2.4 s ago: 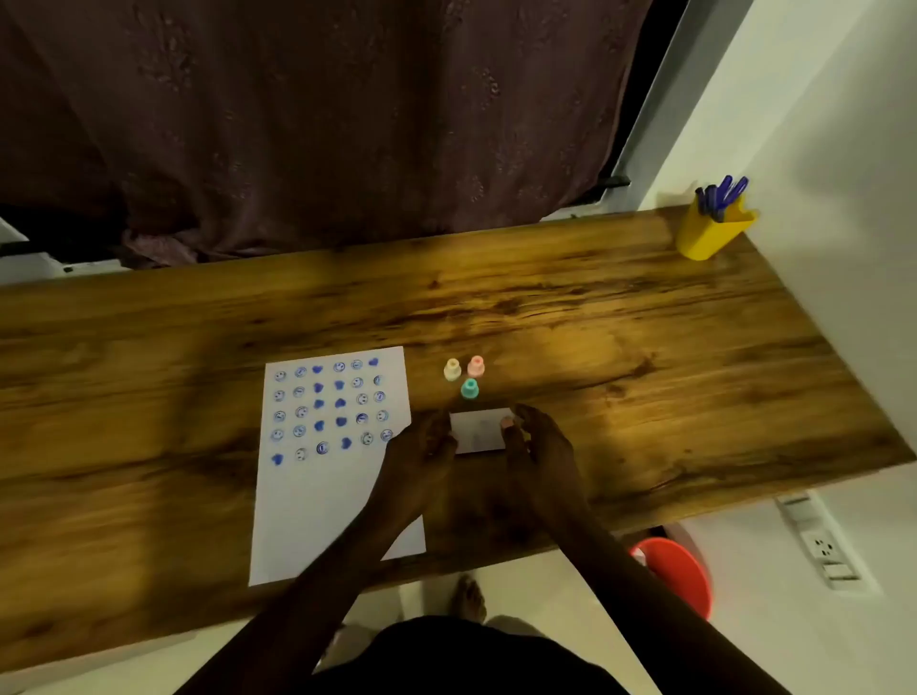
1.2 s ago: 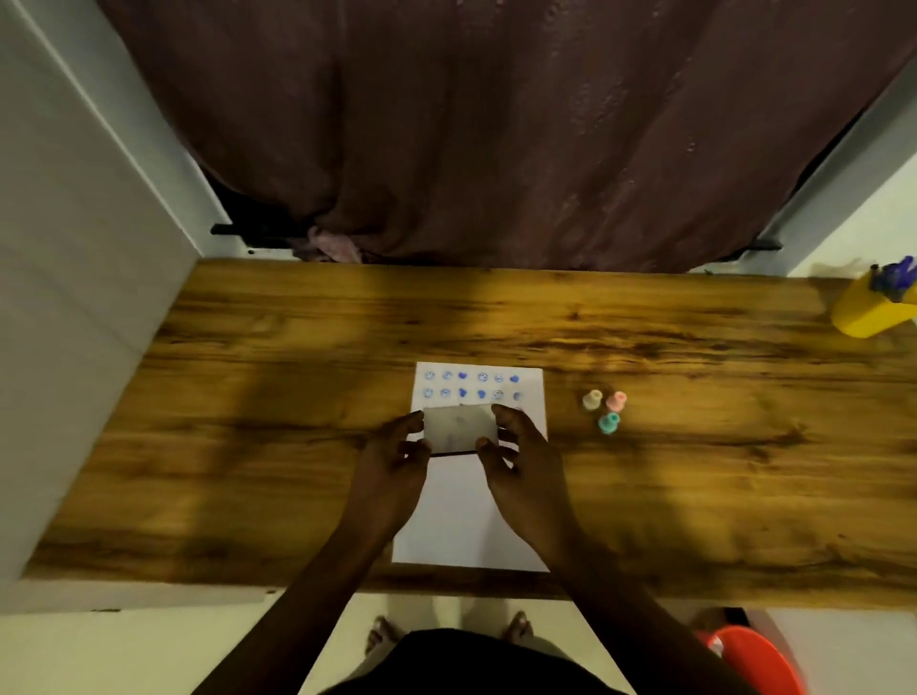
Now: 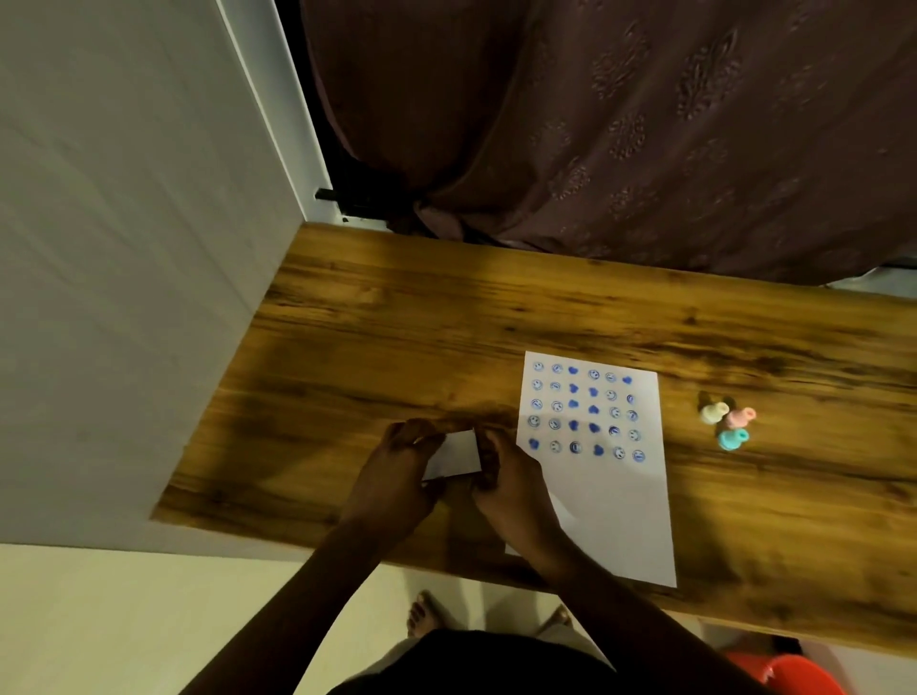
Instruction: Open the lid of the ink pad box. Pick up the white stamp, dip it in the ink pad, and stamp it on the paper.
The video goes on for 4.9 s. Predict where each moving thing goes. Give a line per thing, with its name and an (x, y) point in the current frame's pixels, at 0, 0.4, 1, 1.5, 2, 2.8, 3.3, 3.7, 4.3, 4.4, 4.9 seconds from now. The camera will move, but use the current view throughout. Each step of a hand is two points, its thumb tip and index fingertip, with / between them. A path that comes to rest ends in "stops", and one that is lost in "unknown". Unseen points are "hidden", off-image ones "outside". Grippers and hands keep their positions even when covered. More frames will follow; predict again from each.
ink pad box with white lid: (453, 456) (456, 456) (447, 449) (447, 442) (445, 443) (441, 437) stops
white stamp: (714, 413) (714, 413) (714, 413) (714, 413) (714, 413) (714, 413) (714, 413) (711, 411) (649, 409) (634, 415) (555, 430)
white stamp cap: hidden hidden hidden hidden hidden hidden hidden hidden (653, 408) (635, 416) (553, 431)
left hand: (438, 482)/(445, 436) (443, 474)/(447, 438) (434, 418)/(446, 410) (434, 413)/(437, 393) (438, 409)/(443, 386) (598, 431)/(596, 405) (655, 453)/(655, 427) (662, 452)/(662, 427) (650, 421)/(635, 387) (637, 426)/(628, 397) (556, 446)/(564, 416)
right hand: (463, 472)/(482, 426) (463, 472)/(479, 426) (472, 452)/(480, 430) (469, 458)/(477, 432) (470, 463)/(481, 427) (649, 425)/(656, 401) (733, 432)/(733, 401) (729, 420)/(725, 403) (677, 404)/(671, 408) (661, 404)/(655, 415) (568, 409)/(560, 427)

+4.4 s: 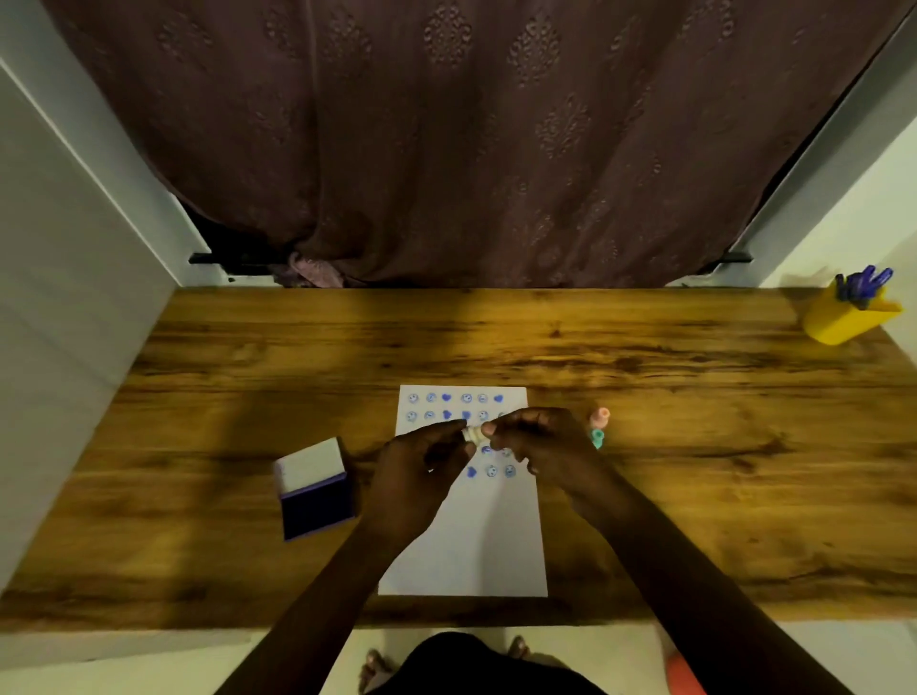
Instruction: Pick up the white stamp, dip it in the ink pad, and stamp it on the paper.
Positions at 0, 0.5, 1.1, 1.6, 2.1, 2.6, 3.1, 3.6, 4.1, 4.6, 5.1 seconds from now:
white stamp: (479, 433) (404, 460) (327, 491) (331, 503) (349, 489) (370, 474) (405, 493) (402, 499) (408, 488) (415, 474) (422, 459)
white stamp cap: (468, 434) (392, 462) (254, 499) (246, 508) (257, 503) (276, 505) (294, 502) (300, 497) (311, 489) (315, 490) (359, 488)
left hand: (471, 444)/(466, 417) (394, 477)/(396, 446) (257, 509)/(260, 490) (252, 517)/(253, 502) (265, 513)/(259, 495) (278, 517)/(279, 496) (296, 516)/(294, 487) (304, 511)/(299, 480) (317, 500)/(308, 477) (324, 501)/(315, 487) (364, 504)/(357, 477)
right hand: (485, 420)/(486, 431) (402, 439)/(405, 457) (318, 486)/(333, 477) (328, 503)/(332, 481) (330, 503)/(330, 482) (358, 475)/(379, 469) (392, 496)/(408, 473) (399, 506)/(407, 492) (407, 501)/(407, 488) (409, 498)/(411, 482) (415, 461)/(420, 462)

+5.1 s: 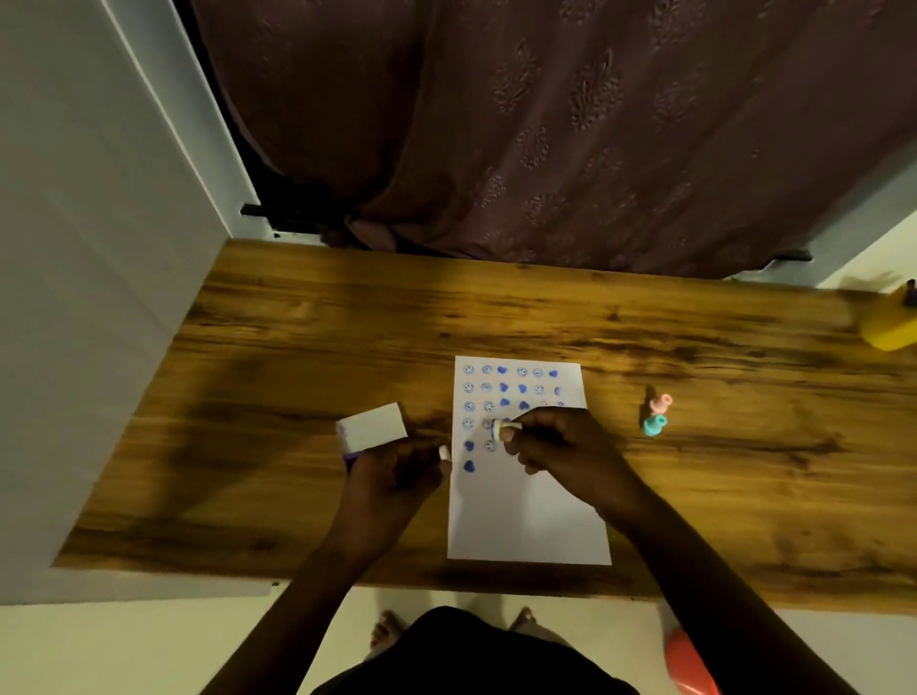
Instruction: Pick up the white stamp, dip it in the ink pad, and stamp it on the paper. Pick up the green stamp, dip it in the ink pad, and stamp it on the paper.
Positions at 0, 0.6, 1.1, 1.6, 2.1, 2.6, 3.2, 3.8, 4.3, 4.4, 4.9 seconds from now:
white stamp: (506, 430) (555, 447) (629, 455) (682, 464) stops
green stamp: (655, 424) (655, 424) (655, 424) (655, 424) (655, 424) (654, 421) (562, 427) (454, 434) (397, 454) stops
white stamp cap: (444, 453) (545, 446) (620, 454) hidden hidden hidden hidden hidden hidden hidden hidden
green stamp cap: hidden hidden hidden hidden hidden hidden (559, 425) (424, 437) (305, 451) (301, 452) (329, 445)
left hand: (445, 469)/(447, 442) (544, 458)/(553, 413) (612, 471)/(618, 435) (622, 473)/(631, 455) (623, 469)/(631, 452) (609, 459)/(616, 444) (566, 439)/(558, 410) (433, 450)/(430, 440) (317, 464)/(312, 451) (312, 461)/(306, 450) (337, 460)/(334, 447)
right hand: (502, 431)/(503, 432) (557, 455)/(548, 437) (635, 463)/(635, 454) (690, 460)/(686, 465) (678, 468)/(696, 453) (650, 415)/(659, 404) (570, 406)/(571, 426) (451, 427)/(467, 440) (392, 460)/(392, 436) stops

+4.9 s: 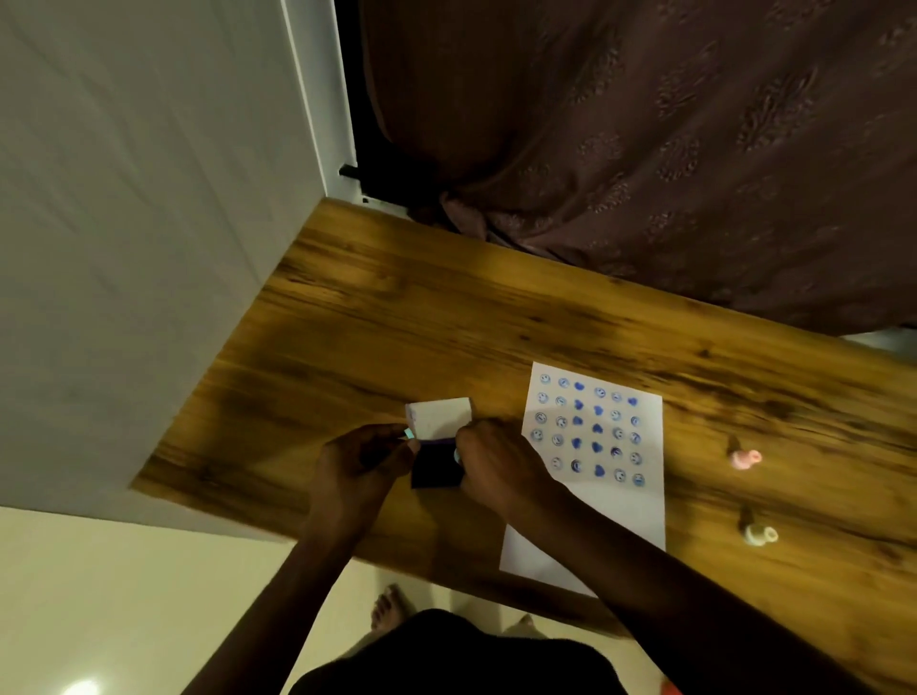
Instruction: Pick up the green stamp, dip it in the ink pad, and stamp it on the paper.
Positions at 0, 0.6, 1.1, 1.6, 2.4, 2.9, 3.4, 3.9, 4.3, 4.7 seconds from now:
green stamp: (458, 454) (511, 437) (568, 481) (558, 484) (616, 458) (645, 506) (708, 522) (790, 545) (848, 542) (795, 540)
green stamp cap: (408, 433) (447, 442) (480, 456) (484, 454) (533, 474) (627, 502) (702, 518) (783, 539) hidden hidden
left hand: (414, 450)/(413, 436) (451, 456)/(445, 438) (486, 474)/(478, 451) (491, 470)/(483, 447) (534, 492)/(539, 462) (621, 526)/(625, 485) (693, 533)/(718, 504) (768, 555)/(782, 518) (793, 557)/(802, 505) (772, 547)/(779, 515)
right hand: (458, 465)/(460, 437) (505, 443)/(515, 440) (554, 490)/(565, 467) (548, 489)/(555, 468) (607, 463)/(611, 467) (652, 516)/(644, 496) (728, 518)/(702, 512) (820, 537)/(784, 541) (853, 545)/(853, 545) (800, 542)/(799, 530)

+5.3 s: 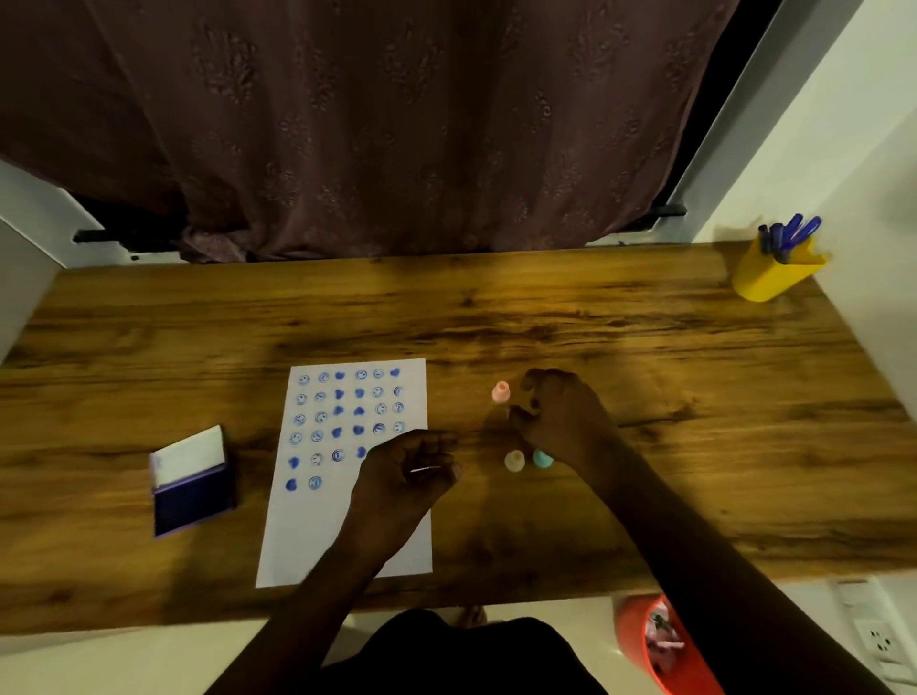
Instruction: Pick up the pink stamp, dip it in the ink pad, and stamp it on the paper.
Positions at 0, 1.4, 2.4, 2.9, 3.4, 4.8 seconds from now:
pink stamp: (500, 391) (280, 457) (233, 476) (236, 478) (260, 454) (346, 475)
pink stamp cap: hidden (225, 466) (53, 512) (85, 498) (141, 488) (208, 467)
left hand: (458, 466)/(455, 429) (230, 481)/(236, 459) (64, 523)/(62, 512) (88, 514)/(95, 495) (140, 505)/(150, 484) (225, 480)/(211, 459)
right hand: (508, 408)/(523, 389) (245, 451)/(253, 462) (195, 488)/(203, 475) (203, 499)/(210, 472) (220, 460)/(235, 459) (319, 479)/(332, 459)

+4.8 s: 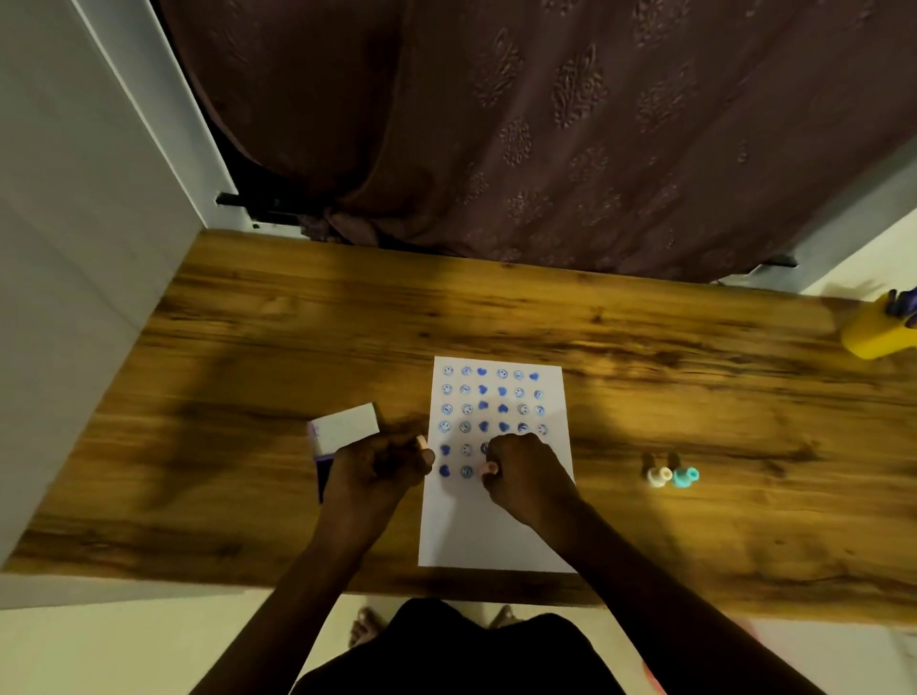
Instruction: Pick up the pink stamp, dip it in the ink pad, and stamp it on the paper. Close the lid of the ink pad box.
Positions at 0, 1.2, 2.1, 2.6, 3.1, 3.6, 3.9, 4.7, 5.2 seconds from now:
ink pad box with white lid: (342, 437) (342, 437) (342, 437) (342, 437) (342, 437) (342, 437) (342, 437) (350, 454) (350, 454)
pink stamp: (489, 469) (597, 503) (680, 502) stops
pink stamp cap: (421, 443) (591, 501) hidden hidden hidden hidden hidden hidden hidden
left hand: (432, 458)/(430, 436) (585, 517)/(596, 486) (623, 518)/(631, 493) (609, 508)/(619, 482) (502, 483)/(506, 465) (330, 467)/(334, 453) (298, 465)/(298, 446) (302, 465)/(300, 481) (305, 469)/(316, 472)
right hand: (481, 469)/(487, 451) (622, 499)/(596, 499) (684, 501)/(690, 498) (684, 501)/(696, 480) (549, 454)/(549, 455) (411, 436)/(411, 434) (381, 430)/(385, 428) (375, 436)/(379, 416) (379, 437)/(376, 407)

